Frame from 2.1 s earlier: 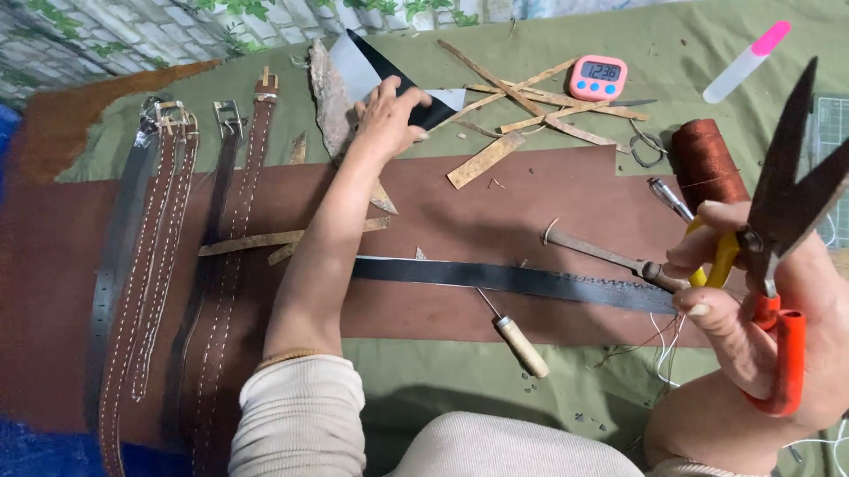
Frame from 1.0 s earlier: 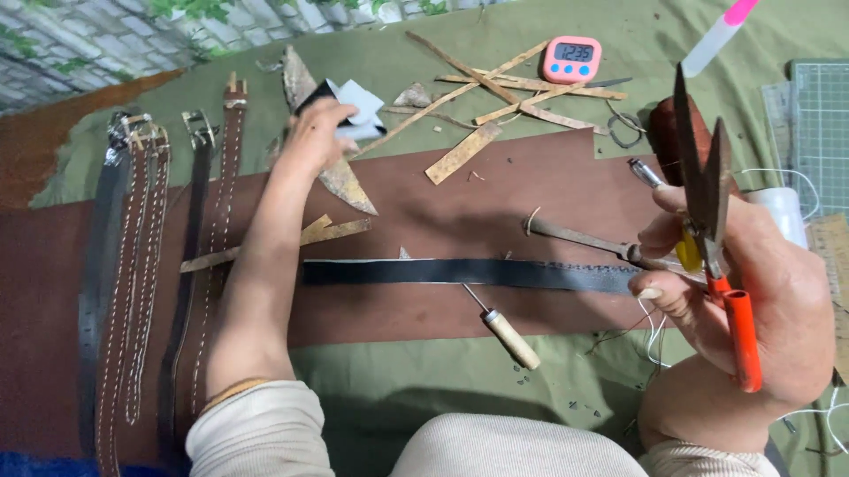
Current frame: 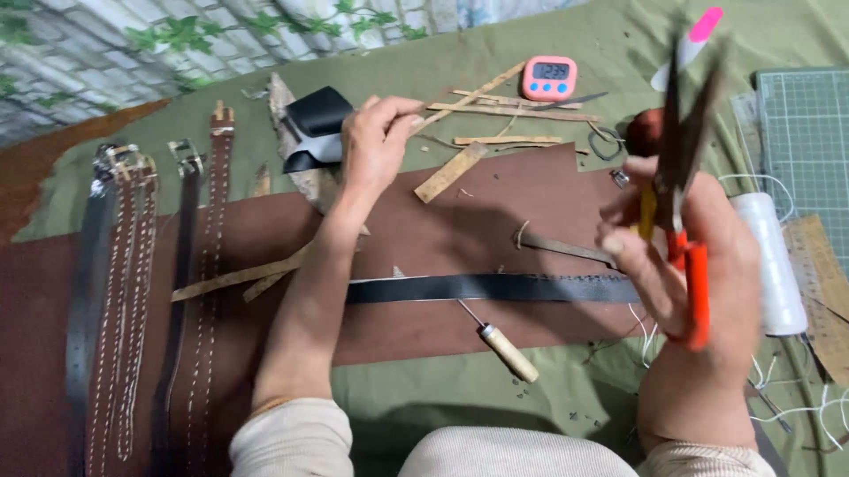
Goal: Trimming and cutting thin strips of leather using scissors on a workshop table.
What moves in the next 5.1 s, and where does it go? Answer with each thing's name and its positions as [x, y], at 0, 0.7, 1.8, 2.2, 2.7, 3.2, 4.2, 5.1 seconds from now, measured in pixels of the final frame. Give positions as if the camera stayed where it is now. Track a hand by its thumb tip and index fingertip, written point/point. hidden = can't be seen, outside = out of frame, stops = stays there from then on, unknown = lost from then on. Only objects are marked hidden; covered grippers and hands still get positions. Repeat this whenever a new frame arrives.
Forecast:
scissors with red and yellow handles: [673, 209] [496, 257] [491, 259] [531, 242] [550, 247] [531, 254] [475, 266] [474, 269]
thin tan leather strip: [409, 117] [384, 297] [332, 363] [387, 370] [455, 345] [453, 358] [378, 377] [419, 398]
left hand: [413, 119]/[422, 109] [464, 223]/[451, 212] [396, 246]/[410, 209] [451, 251]/[437, 219] [479, 255]/[469, 231] [468, 248]/[486, 218] [424, 235]/[425, 228] [430, 240]/[434, 239]
right hand: [606, 241]/[626, 171] [455, 288]/[465, 241] [462, 302]/[457, 254] [477, 266]/[502, 217] [486, 288]/[513, 223] [474, 302]/[481, 241] [440, 300]/[472, 237] [438, 307]/[473, 244]

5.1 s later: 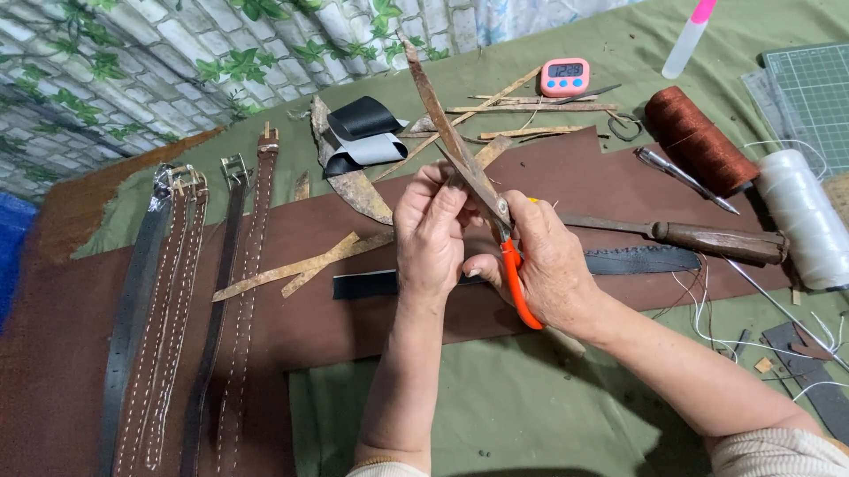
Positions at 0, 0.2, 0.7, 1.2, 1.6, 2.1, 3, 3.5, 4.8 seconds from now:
thin tan leather strip: [466, 166] [465, 165] [462, 167] [463, 169] [465, 171] [466, 171] [457, 187] [463, 184] [468, 183]
left hand: [458, 179]/[462, 182] [457, 179]/[458, 182] [458, 173]/[460, 179] [458, 177]/[459, 179] [458, 175]/[461, 179] [464, 176]/[465, 169] [434, 174]/[439, 172] [449, 175]/[456, 174] [454, 174]/[459, 170]

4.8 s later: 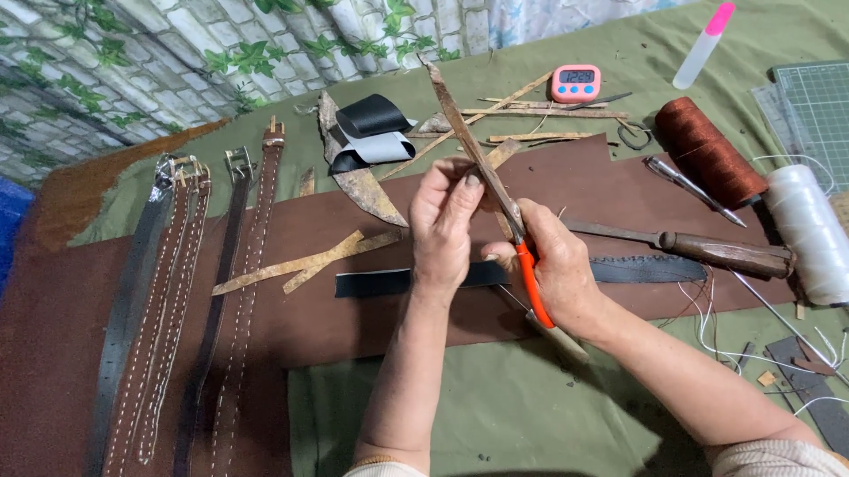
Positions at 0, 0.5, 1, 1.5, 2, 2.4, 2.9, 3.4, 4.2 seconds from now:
thin tan leather strip: [486, 183] [479, 187] [482, 193] [482, 193] [496, 195] [495, 195] [494, 206] [497, 207] [506, 210]

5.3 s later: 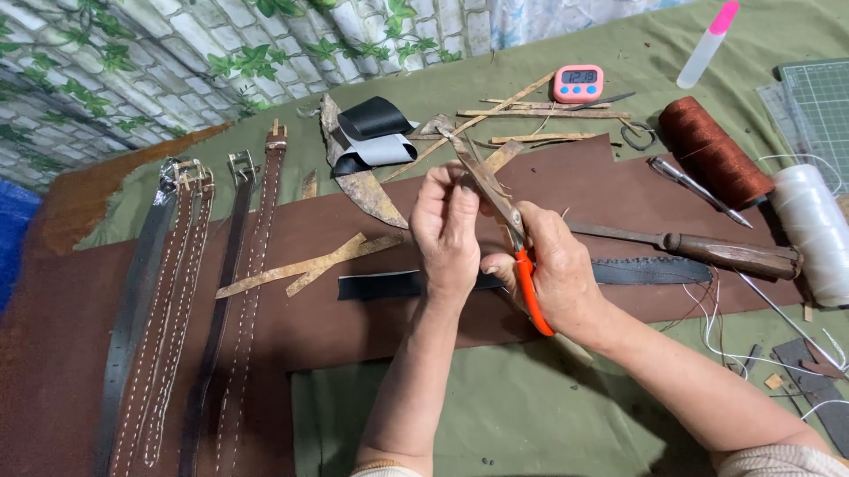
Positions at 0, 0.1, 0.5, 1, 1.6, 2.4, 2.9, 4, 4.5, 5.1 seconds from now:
scissors with red and yellow handles: [516, 227] [517, 226] [517, 228] [520, 224] [517, 224] [516, 225] [519, 217] [562, 176] [556, 174] [529, 212]
thin tan leather strip: [501, 225] [503, 224] [505, 225] [508, 225] [505, 225] [502, 227] [510, 223] [524, 223] [530, 230] [504, 227]
left hand: [464, 181]/[472, 185] [467, 182]/[473, 185] [467, 178]/[475, 181] [481, 182]/[487, 182] [468, 182]/[469, 176] [469, 177]/[474, 182] [484, 172]/[491, 178] [467, 167]/[472, 168] [486, 171]/[503, 156] [460, 171]/[465, 173]
right hand: [484, 260]/[510, 211] [486, 261]/[510, 211] [491, 254]/[506, 213] [486, 265]/[514, 205] [489, 258]/[510, 208] [486, 256]/[507, 211] [491, 241]/[509, 201] [526, 232]/[525, 183] [524, 227]/[518, 184] [495, 261]/[526, 192]

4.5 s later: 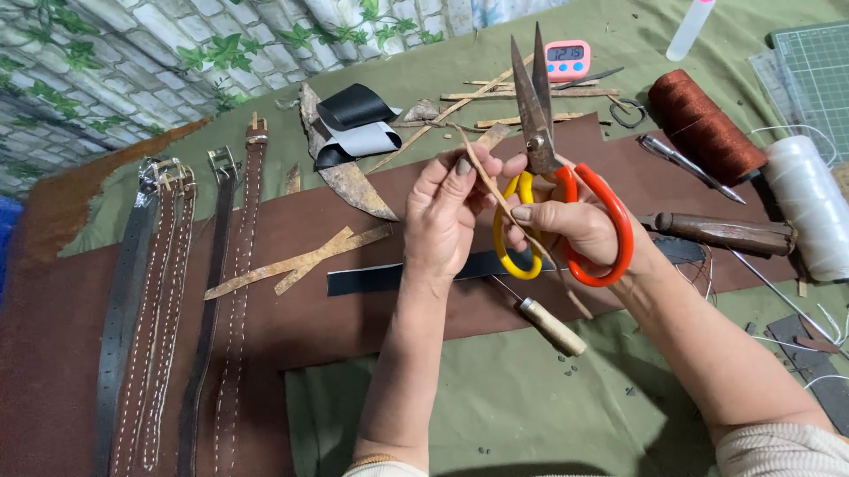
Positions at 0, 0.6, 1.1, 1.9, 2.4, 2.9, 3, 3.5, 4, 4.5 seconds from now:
scissors with red and yellow handles: [543, 159] [516, 201] [497, 211] [505, 211] [495, 216] [501, 215] [500, 215] [502, 215] [500, 215] [494, 221]
thin tan leather strip: [517, 220] [489, 218] [484, 220] [493, 217] [483, 220] [487, 221] [486, 221] [489, 220] [484, 218] [479, 226]
left hand: [468, 160]/[485, 143] [441, 161]/[447, 162] [447, 173]/[444, 169] [459, 169]/[467, 173] [445, 175]/[443, 172] [447, 173]/[449, 171] [448, 173]/[451, 173] [449, 169]/[458, 173] [448, 174]/[454, 176] [424, 169]/[435, 170]
right hand: [510, 216]/[504, 171] [482, 253]/[512, 179] [460, 265]/[494, 192] [472, 248]/[500, 191] [459, 270]/[492, 198] [478, 253]/[497, 199] [481, 251]/[495, 201] [477, 243]/[496, 201] [478, 237]/[494, 201] [472, 252]/[494, 204]

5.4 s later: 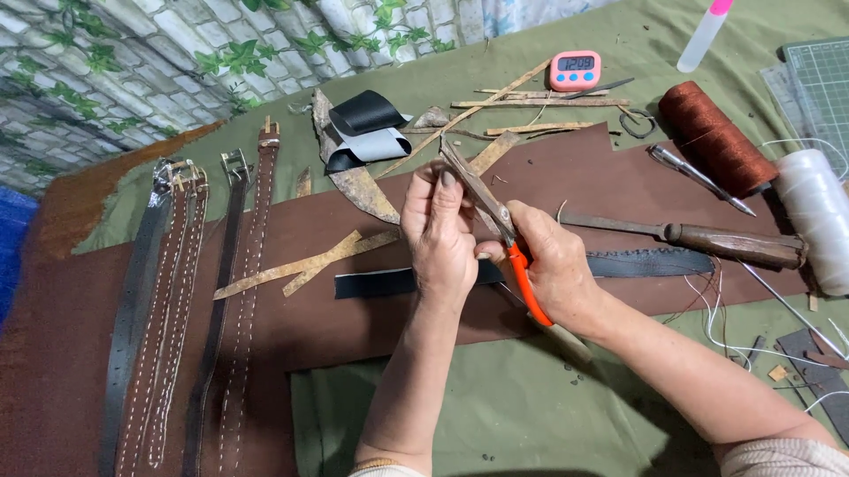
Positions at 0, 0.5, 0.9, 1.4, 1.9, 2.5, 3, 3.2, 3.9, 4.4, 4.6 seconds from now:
scissors with red and yellow handles: [505, 224] [513, 217] [516, 210] [521, 185] [517, 188] [500, 200] [511, 200] [509, 202] [510, 198] [535, 170] [543, 162]
thin tan leather strip: [494, 228] [501, 221] [498, 221] [486, 217] [424, 191] [410, 205] [417, 148] [423, 150] [453, 163] [427, 155] [456, 228]
left hand: [448, 174]/[456, 173] [464, 168]/[472, 174] [440, 162]/[448, 165] [440, 158]/[447, 153] [351, 156]/[350, 146] [384, 148]/[386, 138] [411, 161]/[414, 150] [417, 157]/[417, 146] [450, 168]/[449, 157] [433, 156]/[431, 135] [413, 159]/[413, 134]
right hand: [484, 247]/[501, 210] [488, 247]/[506, 206] [482, 246]/[484, 192] [491, 228]/[487, 197] [494, 228]/[489, 195] [484, 240]/[494, 185] [502, 233]/[503, 204] [501, 234]/[499, 201] [498, 224]/[497, 203] [509, 192]/[511, 170] [505, 198]/[511, 153]

